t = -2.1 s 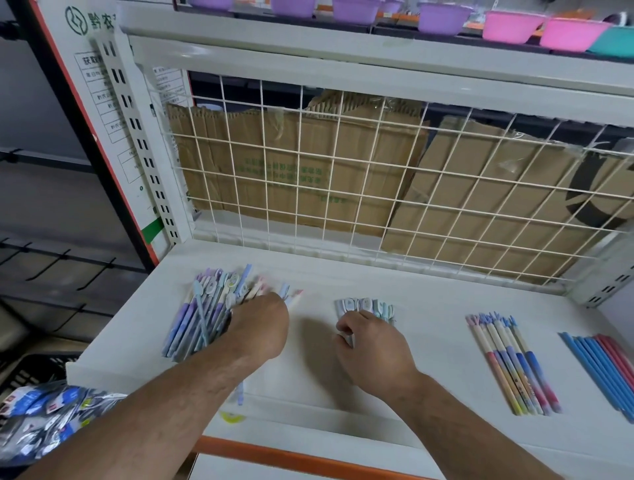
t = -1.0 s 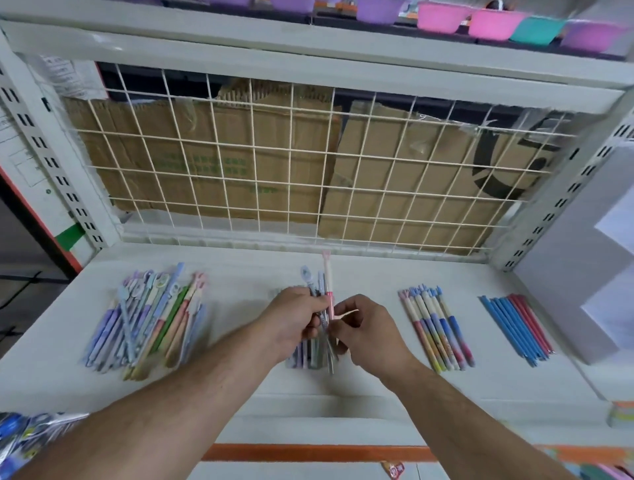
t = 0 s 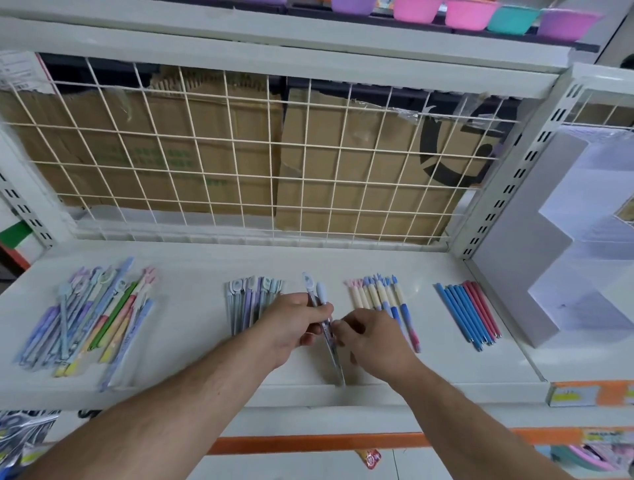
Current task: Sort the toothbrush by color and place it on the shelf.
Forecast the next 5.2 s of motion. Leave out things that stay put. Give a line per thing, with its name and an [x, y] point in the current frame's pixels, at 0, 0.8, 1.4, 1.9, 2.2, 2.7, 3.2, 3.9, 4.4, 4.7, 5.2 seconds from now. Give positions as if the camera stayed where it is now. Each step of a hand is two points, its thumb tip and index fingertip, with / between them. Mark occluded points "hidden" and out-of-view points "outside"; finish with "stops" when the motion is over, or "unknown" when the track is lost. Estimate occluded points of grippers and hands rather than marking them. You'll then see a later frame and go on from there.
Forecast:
pale blue pen: [330, 330] [312, 314] [273, 313] [271, 316] hidden hidden hidden hidden hidden hidden hidden
grey-blue round-topped pen: [322, 327] [299, 323] [227, 320] [241, 319] [230, 317] hidden hidden hidden hidden hidden hidden
pink and white pen: hidden hidden hidden [89, 306] [89, 306] [89, 306] [116, 293] [234, 288] [344, 305] [363, 310] [350, 314]
blue and lilac pens: hidden hidden hidden hidden hidden hidden [158, 304] [248, 324] [315, 332] [328, 338] [337, 333]
left hand: [332, 309]/[329, 311] [301, 303]/[299, 309] [228, 309]/[223, 313] [241, 298]/[238, 286] [219, 297]/[214, 287] [147, 315]/[123, 315] [148, 309]/[138, 318] [252, 301]/[250, 300] [317, 311]/[316, 313] [332, 315]/[331, 319] [334, 318]/[337, 310]
right hand: [335, 323]/[340, 337] [309, 321]/[313, 328] [271, 317]/[273, 317] [276, 309]/[274, 309] [255, 302]/[259, 301] [201, 307]/[207, 295] [208, 307]/[213, 300] [243, 307]/[254, 307] [345, 321]/[347, 318] [372, 312]/[377, 319] [335, 320]/[345, 324]

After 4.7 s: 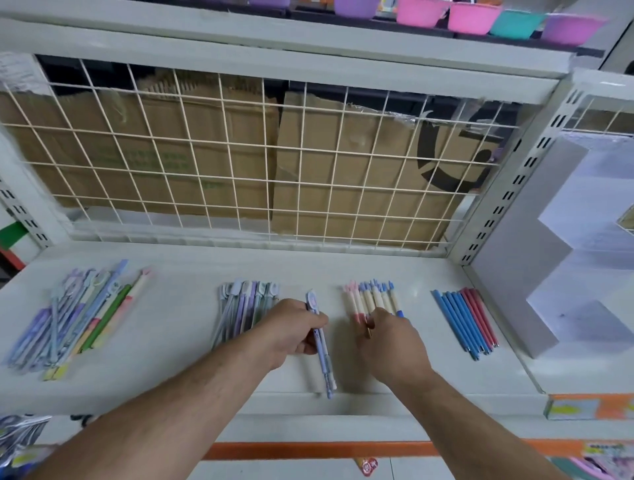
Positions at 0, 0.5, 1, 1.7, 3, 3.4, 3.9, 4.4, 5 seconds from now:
pink and white pen: [357, 317] [344, 321] stops
blue and lilac pens: [321, 344] [330, 340] [298, 333] [222, 318] hidden hidden hidden hidden hidden
green pen: [106, 317] [106, 317] [106, 317] [106, 317] [106, 317] [116, 292] [134, 294] [151, 296] [232, 298]
pair of pink and yellow pens: [121, 309] [121, 309] [121, 309] [121, 309] [130, 288] [141, 289] [159, 296] [158, 291] [230, 319]
left hand: [325, 321]/[324, 325] [327, 324]/[330, 316] [297, 313]/[295, 318] [230, 297]/[218, 306] [128, 311]/[111, 312] [128, 309]/[119, 301] [129, 316]/[130, 310] [140, 309]/[138, 309] [236, 296]/[235, 306]
right hand: [366, 318]/[371, 326] [328, 327]/[338, 330] [299, 339]/[301, 331] [253, 318]/[257, 317] [183, 309]/[190, 295] [174, 307]/[181, 295] [182, 305]/[187, 295] [195, 312]/[198, 306] [235, 327]/[238, 322]

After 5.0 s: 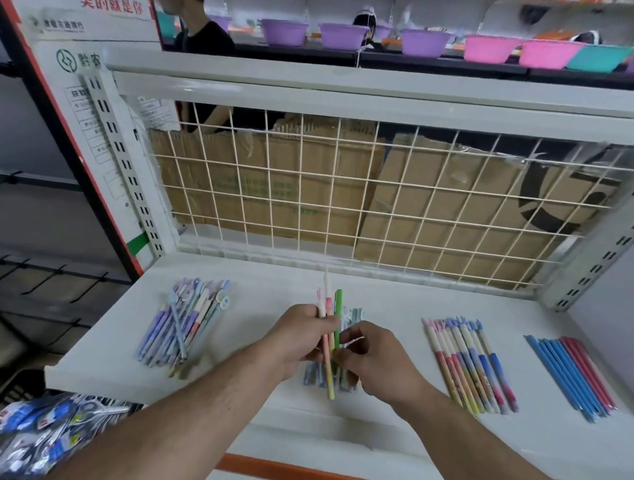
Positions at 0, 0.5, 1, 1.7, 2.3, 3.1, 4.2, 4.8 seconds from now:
green pen: [337, 322] [435, 340] [543, 367] [543, 365] [533, 371] stops
pair of pink and yellow pens: [328, 341] [415, 359] [490, 370] [494, 367] [461, 364] [438, 352] [459, 362] [441, 358]
left hand: [336, 319]/[336, 329] [421, 343]/[420, 348] [491, 357]/[494, 364] [496, 353]/[494, 360] [466, 352]/[468, 354] [426, 359]/[427, 359] [459, 374]/[461, 370] [414, 348]/[411, 331]
right hand: [338, 351]/[341, 346] [441, 372]/[439, 363] [560, 389]/[553, 379] [570, 386]/[566, 387] [468, 364]/[476, 365] [441, 380]/[454, 389] [466, 382]/[472, 379] [424, 361]/[432, 348]

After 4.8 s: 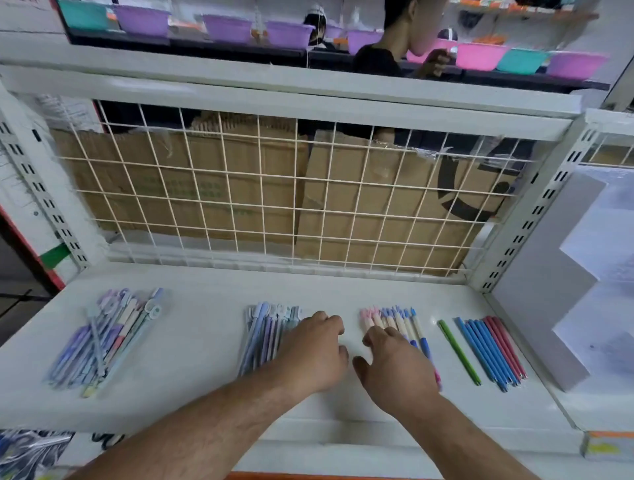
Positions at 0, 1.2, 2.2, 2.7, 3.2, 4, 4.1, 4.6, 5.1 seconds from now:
bunch of grey-blue pens: [131, 336] [150, 316] [197, 338] [279, 342] [277, 344] [269, 344] [268, 344] [268, 328] [268, 328]
left hand: [343, 340]/[343, 323] [146, 337]/[138, 340] [198, 321]/[191, 328] [283, 327]/[281, 331] [270, 325]/[263, 334] [257, 326]/[254, 326] [256, 326]/[256, 324] [213, 327]/[206, 321] [118, 328]/[109, 302]
right hand: [353, 351]/[362, 337] [202, 338]/[212, 324] [216, 343]/[223, 344] [273, 357]/[281, 362] [282, 347]/[293, 360] [278, 344]/[289, 351] [281, 344]/[291, 349] [231, 340]/[243, 328] [182, 339]/[193, 323]

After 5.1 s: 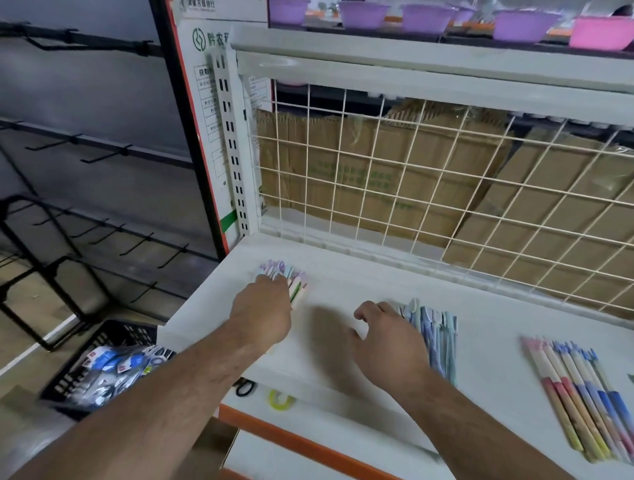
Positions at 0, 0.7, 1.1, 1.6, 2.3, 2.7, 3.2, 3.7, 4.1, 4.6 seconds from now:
pink and white pen: [298, 295] [298, 295] [315, 292] [320, 298] [382, 322] [475, 356] [528, 379] [531, 376] [508, 346] [535, 360]
purple and white pen: hidden hidden hidden hidden [396, 314] [485, 350] [542, 378] [534, 374] [509, 344] [529, 365]
green pen: [295, 291] hidden hidden hidden [388, 323] [481, 361] [534, 387] [535, 383] [514, 350] [531, 397]
light blue slim pen: hidden hidden hidden [309, 294] [371, 330] [451, 367] [508, 387] [513, 383] [503, 376] [518, 383]
left hand: [286, 299]/[278, 273] [293, 305]/[293, 294] [297, 314]/[298, 300] [297, 315]/[295, 303] [393, 320]/[394, 323] [484, 353]/[488, 362] [529, 371]/[534, 380] [531, 363]/[539, 381] [520, 365]/[523, 377] [538, 358]/[541, 389]
right hand: [348, 324]/[353, 310] [347, 324]/[351, 315] [352, 323]/[355, 314] [362, 328]/[365, 320] [393, 333]/[403, 339] [486, 377]/[491, 371] [554, 411]/[549, 401] [544, 401]/[547, 399] [513, 398]/[534, 380] [541, 387]/[538, 399]

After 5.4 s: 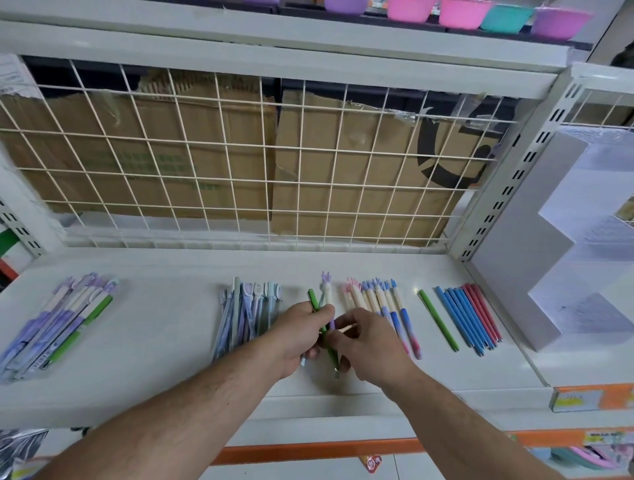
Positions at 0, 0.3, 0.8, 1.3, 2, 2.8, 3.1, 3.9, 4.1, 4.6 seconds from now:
green pen: [323, 330] [310, 326] [298, 326] [350, 315] [431, 312] stops
light blue slim pen: [314, 322] [300, 317] [296, 311] [337, 314] [406, 316] [309, 324] [257, 326] [232, 306] stops
green and lilac pens: [81, 325] [81, 325] [81, 325] [81, 325] [81, 325] [81, 325] [81, 325] [81, 325] [94, 298] [113, 305]
left hand: [330, 306]/[331, 321] [315, 310]/[316, 318] [312, 305]/[315, 315] [343, 310]/[361, 314] [399, 302]/[395, 307] [311, 310]/[310, 312] [260, 309]/[253, 307] [142, 314]/[133, 304] [91, 318]/[80, 304] [91, 319]/[87, 312]
right hand: [325, 330]/[332, 328] [341, 326]/[345, 323] [315, 322]/[329, 334] [355, 326]/[349, 332] [457, 326]/[456, 329] [312, 325]/[320, 329] [284, 325]/[286, 331] [189, 317]/[193, 307] [170, 318]/[175, 307] [167, 315]/[173, 306]

